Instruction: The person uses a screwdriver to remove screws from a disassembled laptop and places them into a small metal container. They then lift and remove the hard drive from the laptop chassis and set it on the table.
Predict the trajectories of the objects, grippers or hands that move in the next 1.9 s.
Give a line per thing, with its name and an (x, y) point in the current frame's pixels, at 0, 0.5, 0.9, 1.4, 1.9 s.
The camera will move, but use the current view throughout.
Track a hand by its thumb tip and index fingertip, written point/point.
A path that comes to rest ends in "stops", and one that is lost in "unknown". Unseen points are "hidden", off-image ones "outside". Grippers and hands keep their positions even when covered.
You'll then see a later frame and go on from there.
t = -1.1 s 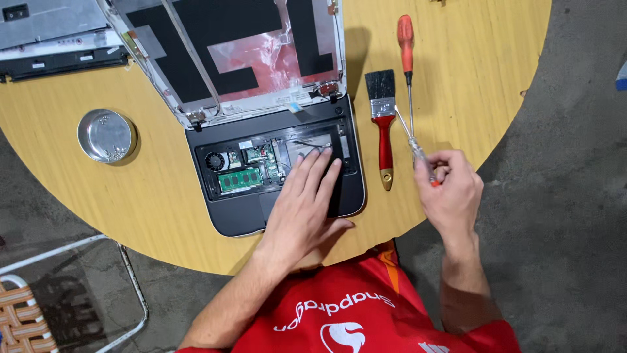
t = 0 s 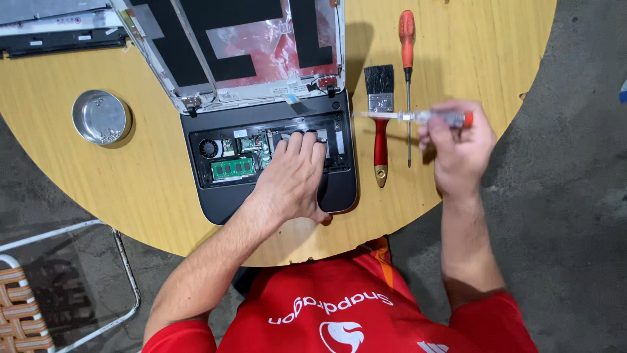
clear tester screwdriver with orange cap: (417, 117) (405, 100) (404, 98) (388, 87) (403, 94)
right hand: (433, 113)/(436, 108) (423, 94)/(422, 89) (422, 93)/(423, 89) (384, 84)/(393, 73) (415, 93)/(417, 83)

